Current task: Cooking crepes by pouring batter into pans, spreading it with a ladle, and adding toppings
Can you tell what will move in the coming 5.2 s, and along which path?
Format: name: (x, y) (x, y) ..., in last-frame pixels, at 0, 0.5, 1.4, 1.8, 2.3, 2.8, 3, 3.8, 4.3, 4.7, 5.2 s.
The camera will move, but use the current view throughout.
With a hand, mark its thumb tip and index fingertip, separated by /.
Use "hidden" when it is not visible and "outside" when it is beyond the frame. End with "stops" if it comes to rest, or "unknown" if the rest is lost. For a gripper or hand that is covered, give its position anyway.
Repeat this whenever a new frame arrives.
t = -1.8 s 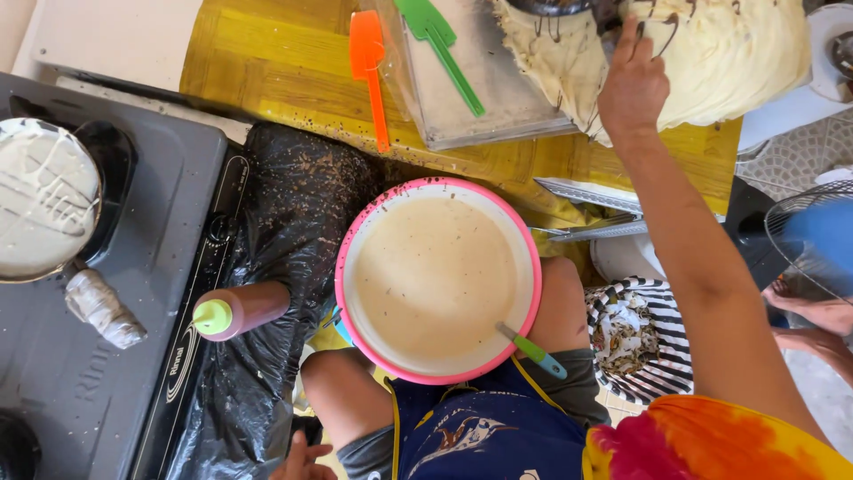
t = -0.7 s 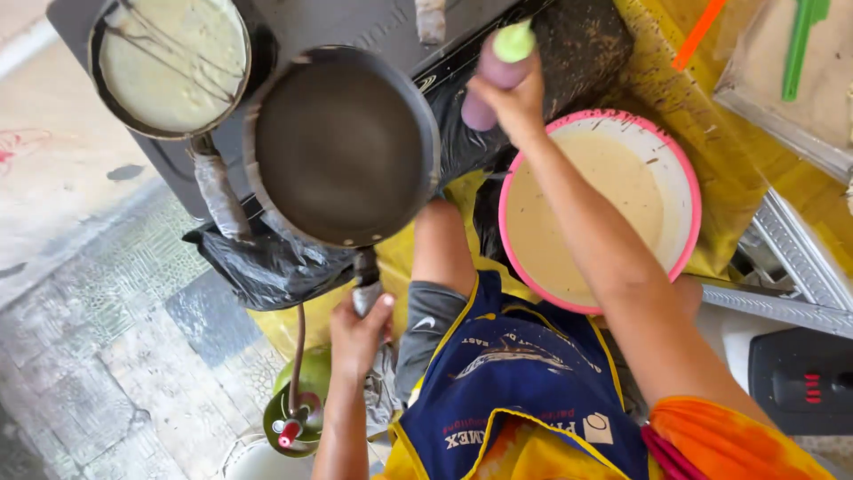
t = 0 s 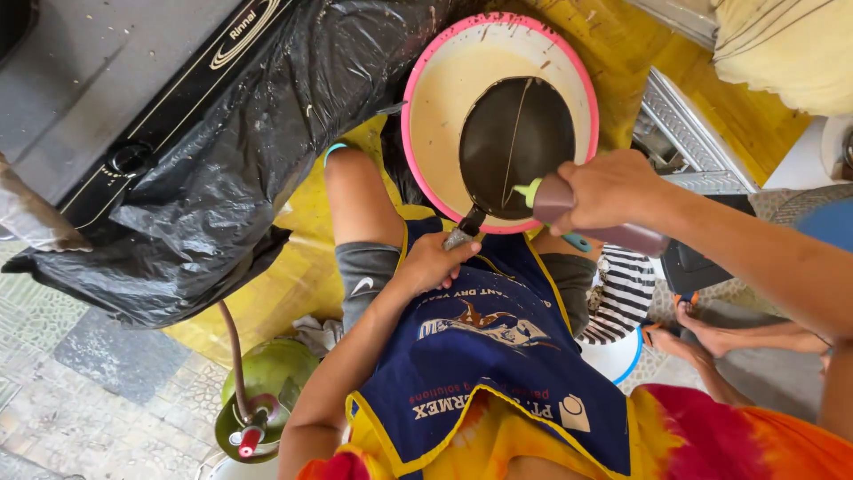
black frying pan with wrapped handle: (517, 147) (482, 133) (436, 121) (473, 106) (501, 98) (473, 80) (477, 81) (545, 143) (571, 140) (504, 113) (546, 131)
sauce squeeze bottle with green cap: (593, 213) (602, 93) outside stops
ladle with green handle: (573, 240) (573, 240) (544, 212) (623, 157) (591, 150) (601, 79) (583, 95) (580, 137) (606, 122) (595, 131) (605, 115)
left hand: (479, 246)/(464, 260) (443, 252)/(426, 269) (419, 245)/(394, 255) (431, 204)/(397, 213) (451, 172)/(435, 191) (430, 170)/(435, 197) (456, 204)/(457, 218) (492, 215)/(473, 227) (498, 226)/(486, 242) (460, 201)/(446, 214) (490, 211)/(476, 229)
right hand: (546, 236)/(565, 183) (556, 83)/(605, 52) (554, 209)/(560, 208) (668, 182)/(668, 182) (644, 202)/(646, 173) (650, 149)/(659, 121) (647, 163)/(647, 134) (621, 200)/(628, 177) (646, 195)/(666, 171) (637, 192)/(650, 178) (638, 191)/(657, 168)

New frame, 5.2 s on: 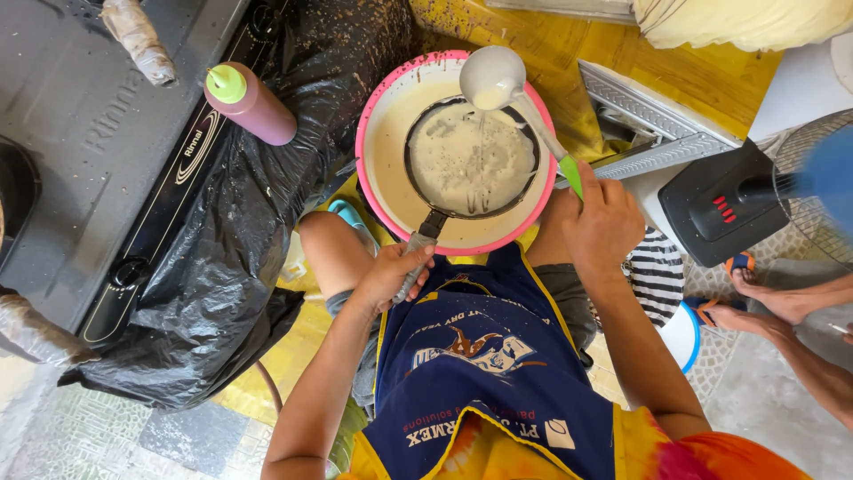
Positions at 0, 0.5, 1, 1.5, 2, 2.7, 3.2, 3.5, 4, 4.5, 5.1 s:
black frying pan with wrapped handle: (471, 157) (439, 157) (442, 160) (423, 146) (328, 124) outside outside stops
black frying pan with wrapped handle: outside outside outside outside outside (294, 20) outside outside (423, 30) (179, 148) (291, 199)
sauce squeeze bottle with green cap: (251, 104) (251, 104) (251, 104) (251, 104) (251, 104) (251, 104) (251, 104) (251, 104) (251, 104) (280, 102) (322, 98)
ladle with green handle: (533, 124) (546, 151) (513, 223) (475, 219) (494, 229) (519, 244) stops
left hand: (434, 245)/(431, 263) (408, 250)/(384, 254) (374, 241)/(364, 252) (397, 246)/(384, 252) (299, 273)/(311, 283) (23, 310)/(68, 301) unknown
right hand: (575, 190)/(581, 165) (579, 203)/(588, 187) (533, 245)/(529, 236) (446, 249)/(451, 229) outside (407, 167)/(360, 157) (668, 17)/(677, 14) (678, 4)/outside outside (360, 205)/(364, 232) (295, 100)/(318, 45)

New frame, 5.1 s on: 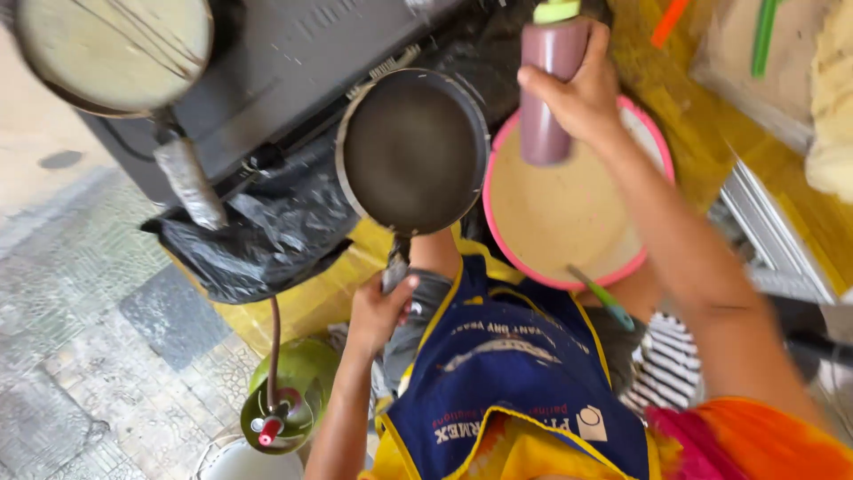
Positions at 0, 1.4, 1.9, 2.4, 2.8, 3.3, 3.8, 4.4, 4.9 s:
black frying pan with wrapped handle: (413, 152) (305, 131) (524, 172) (566, 175) (592, 166) (570, 144) (613, 141) (642, 204) (620, 188)
sauce squeeze bottle with green cap: (550, 83) (453, 62) stops
ladle with green handle: (597, 293) hidden (598, 278) (689, 244) (653, 220) (678, 160) (647, 212) (686, 206) (693, 213)
left hand: (415, 279)/(403, 301) (374, 305)/(359, 314) (471, 279)/(448, 292) (488, 243)/(455, 241) (521, 223)/(503, 239) (507, 212)/(501, 240) (552, 232)/(544, 252) (553, 269)/(534, 275) (536, 256)/(517, 265)
right hand: (526, 72)/(575, 34) (426, 82)/(478, 29) (604, 295)/(617, 281) (754, 291)/(758, 285) (716, 282)/(722, 261) (729, 242)/(742, 212) (712, 288)/(710, 264) (715, 287)/(735, 266) (724, 290)/(741, 272)

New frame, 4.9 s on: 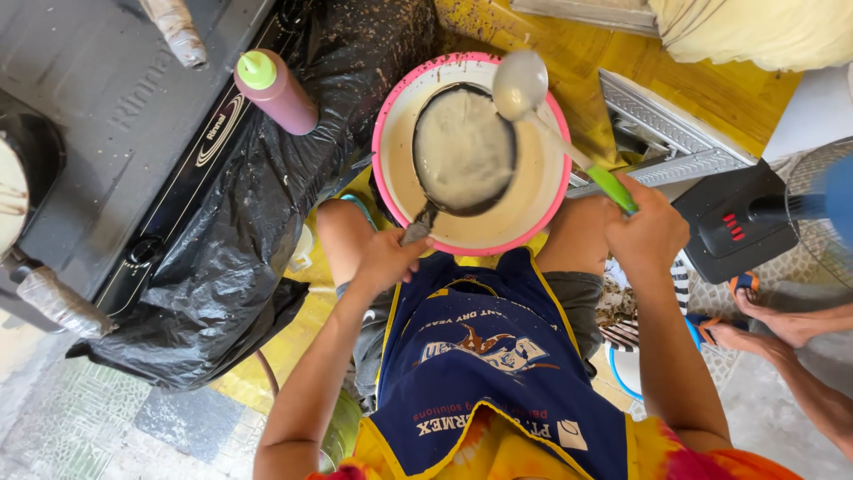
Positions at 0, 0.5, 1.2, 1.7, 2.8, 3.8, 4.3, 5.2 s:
black frying pan with wrapped handle: (464, 149) (450, 168) (479, 134) (430, 88) outside outside outside hidden
black frying pan with wrapped handle: hidden hidden hidden outside outside outside (201, 206) (450, 180)
sauce squeeze bottle with green cap: (277, 92) (277, 92) (277, 92) (277, 92) (277, 92) (277, 92) (277, 92) (526, 225)
ladle with green handle: (560, 140) (523, 233) (529, 239) stops
left hand: (431, 239)/(421, 254) (377, 235)/(379, 243) (415, 233)/(408, 237) (405, 211)/(395, 233) outside/(176, 19) (468, 192)/(410, 135) (302, 329)/(294, 332) (433, 279)/(426, 282)
right hand: (612, 201)/(622, 178) (551, 246)/(558, 244) (289, 178)/(265, 135) outside/(115, 12) (686, 16)/(701, 6) (483, 90)/(478, 109) (287, 133)/(309, 50) (495, 253)/(507, 203)

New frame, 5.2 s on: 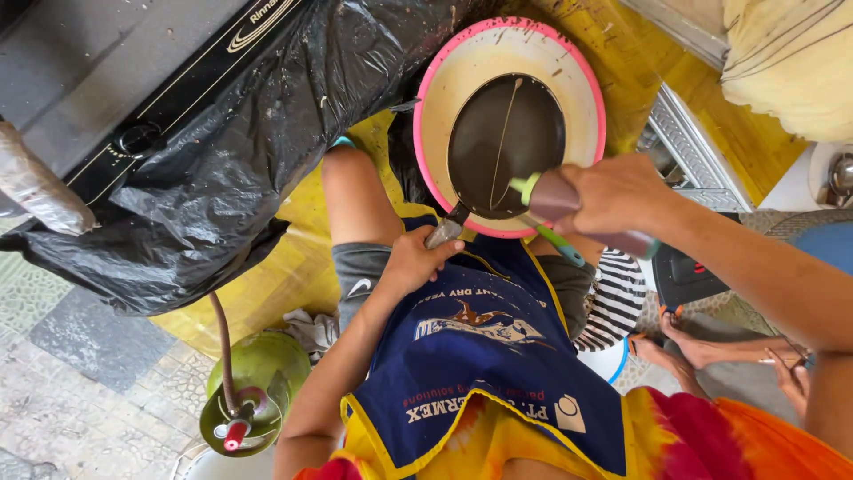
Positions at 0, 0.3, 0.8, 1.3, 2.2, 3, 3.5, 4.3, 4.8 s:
black frying pan with wrapped handle: (507, 147) (495, 133) (191, 88) (445, 126) (508, 104) (488, 76) (556, 139) (600, 146) (584, 134)
sauce squeeze bottle with green cap: (586, 213) (603, 201) outside outside stops
ladle with green handle: (552, 239) (552, 239) (547, 231) (543, 223) (591, 158) (584, 104) (599, 141) (646, 141) (640, 140)
left hand: (463, 246)/(448, 247) (452, 239)/(437, 249) (313, 283)/(306, 293) (412, 245)/(393, 260) (456, 179)/(434, 198) (467, 204)/(464, 213) (508, 183)/(489, 204) (518, 229)/(500, 237) (504, 221)/(490, 229)
right hand: (551, 234)/(565, 186) (565, 210)/(576, 168) (315, 10)/outside (555, 215)/(575, 209) (664, 219)/(668, 183) (669, 189)/(665, 154) (649, 214)/(662, 188) (679, 232)/(699, 208) (670, 231)/(694, 208)

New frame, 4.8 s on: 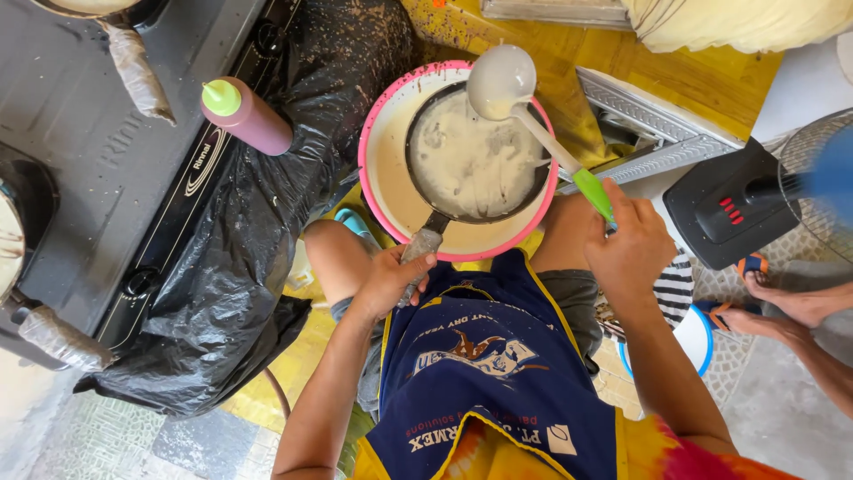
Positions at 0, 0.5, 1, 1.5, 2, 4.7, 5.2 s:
black frying pan with wrapped handle: (8, 245) (8, 245) (8, 245) (8, 245) (8, 245) (293, 24) (114, 298)
black frying pan with wrapped handle: (478, 153) (434, 147) (436, 137) (453, 181) (430, 165) outside outside
ladle with green handle: (544, 136) (544, 156) (542, 154) (517, 226) (503, 242) hidden hidden
left hand: (434, 254)/(429, 264) (409, 247)/(399, 255) (415, 236)/(401, 250) (378, 251)/(376, 242) (377, 250)/(370, 251) (309, 288)/(316, 268) (266, 366)/(259, 373)
right hand: (601, 212)/(607, 184) (588, 212)/(594, 189) (579, 218)/(593, 195) (551, 252)/(543, 234) (525, 258)/(506, 233) (447, 124)/(413, 158) (258, 163)/(279, 89)

